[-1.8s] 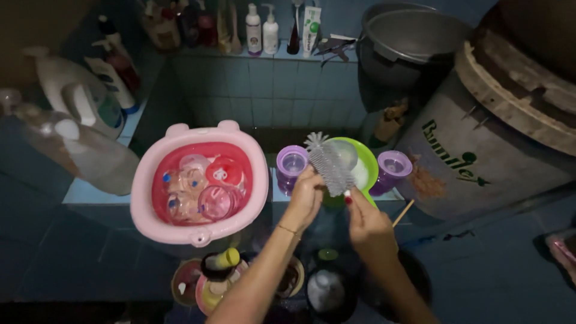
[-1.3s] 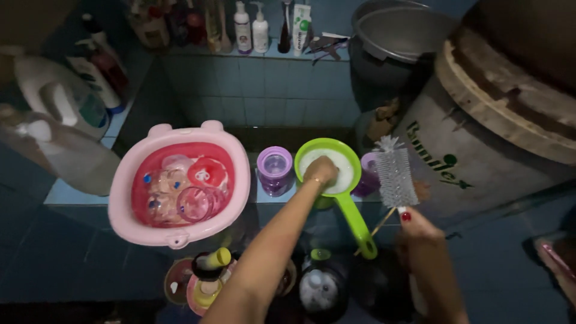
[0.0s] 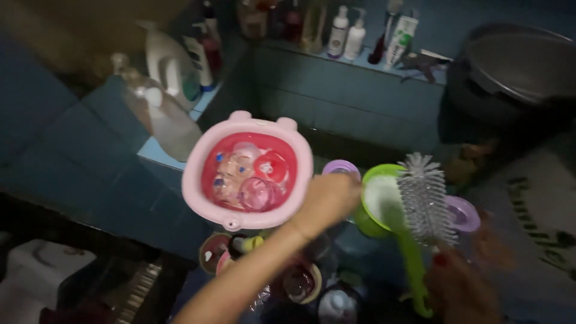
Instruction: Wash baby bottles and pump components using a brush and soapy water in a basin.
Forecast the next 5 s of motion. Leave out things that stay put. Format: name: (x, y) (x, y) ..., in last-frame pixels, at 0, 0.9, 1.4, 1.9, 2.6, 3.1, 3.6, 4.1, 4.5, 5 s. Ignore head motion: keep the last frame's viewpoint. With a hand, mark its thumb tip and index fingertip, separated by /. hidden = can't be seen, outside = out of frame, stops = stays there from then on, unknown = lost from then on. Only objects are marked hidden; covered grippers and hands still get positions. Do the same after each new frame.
grey bottle brush with white handle: (430, 223) (333, 201) (317, 194) (271, 180) (247, 175) (250, 196) (260, 182) (269, 113) (169, 43) (156, 65)
red sippy cup lid with handles: (270, 167) (284, 154) (265, 139) (235, 154) (219, 153) (214, 168) (219, 160) (192, 141) (179, 132) (192, 126)
left hand: (356, 188)/(351, 187) (271, 171)/(292, 145) (258, 138)/(258, 123) (233, 166)/(234, 133) (215, 147)/(213, 129) (213, 162)/(212, 143) (221, 146)/(228, 139) (211, 154)/(191, 129) (172, 135)/(174, 124) (181, 125)/(194, 117)
right hand: (456, 259)/(435, 248) (344, 227)/(342, 214) (323, 215)/(325, 205) (275, 208)/(280, 173) (257, 203)/(257, 166) (259, 209)/(259, 191) (268, 191)/(269, 188) (273, 137)/(275, 131) (180, 70)/(182, 73) (171, 86)/(172, 87)

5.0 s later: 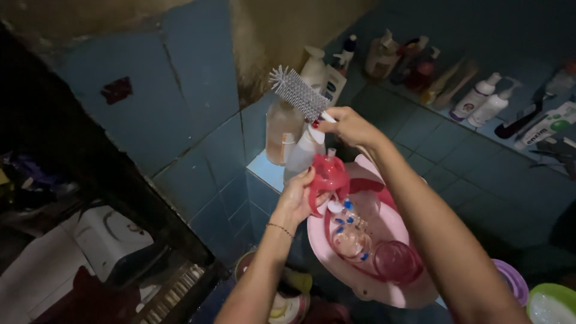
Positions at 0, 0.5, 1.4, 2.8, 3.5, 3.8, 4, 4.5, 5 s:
grey bottle brush with white handle: (312, 103) (309, 113) (378, 231) (452, 319) (450, 269) (434, 273) (453, 269) (458, 289) (427, 252)
red sippy cup lid with handles: (328, 175) (331, 171) (342, 204) (384, 236) (408, 263) (392, 263) (386, 263) (377, 264) (370, 260)
left hand: (312, 167)/(324, 162) (315, 164)/(325, 161) (341, 215)/(329, 183) (362, 220)/(362, 223) (383, 251)/(382, 252) (372, 257)/(369, 252) (366, 258)/(363, 256) (358, 262)/(358, 258) (358, 262)/(353, 259)
right hand: (318, 127)/(316, 128) (320, 134)/(320, 133) (383, 268)/(386, 234) outside/(473, 316) (422, 287)/(418, 292) (410, 280)/(405, 291) (408, 277)/(404, 290) (404, 282)/(405, 281) (392, 268)/(388, 261)

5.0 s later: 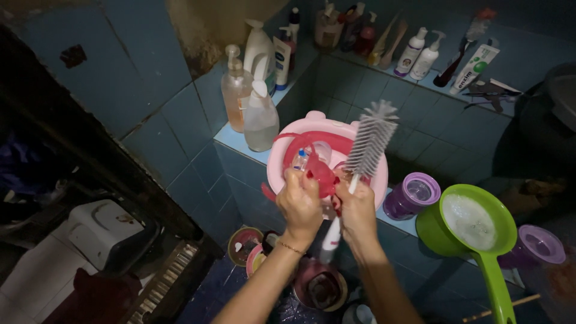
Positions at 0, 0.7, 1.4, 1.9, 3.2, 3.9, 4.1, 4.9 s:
grey bottle brush with white handle: (363, 162) (333, 185) (320, 176) (352, 192) (333, 187) (324, 201) (323, 188) (324, 182)
red sippy cup lid with handles: (318, 176) (283, 159) (279, 148) (287, 161) (298, 168) (297, 176) (299, 172) (300, 166)
left hand: (306, 175)/(303, 175) (258, 144)/(271, 147) (258, 133)/(270, 142) (268, 143)/(280, 140) (290, 148)/(311, 145) (286, 161)/(302, 155) (285, 162)/(303, 154) (281, 142)/(300, 155)
right hand: (338, 181)/(335, 177) (352, 197)/(335, 170) (330, 184)/(323, 166) (371, 205)/(368, 181) (351, 205)/(347, 176) (340, 219)/(339, 190) (337, 212)/(338, 183) (349, 191)/(340, 166)

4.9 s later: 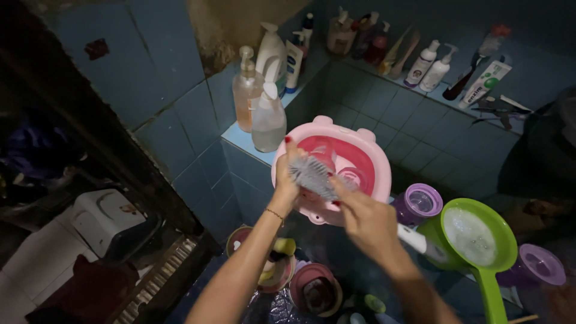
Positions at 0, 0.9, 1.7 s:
grey bottle brush with white handle: (326, 186) (346, 185) (348, 182)
red sippy cup lid with handles: (303, 169) (319, 172) (322, 166)
left hand: (286, 144)/(304, 159) (294, 140)/(315, 155) (304, 148)/(313, 146)
right hand: (349, 197)/(343, 171) (356, 204)/(362, 177) (351, 201)/(360, 179)

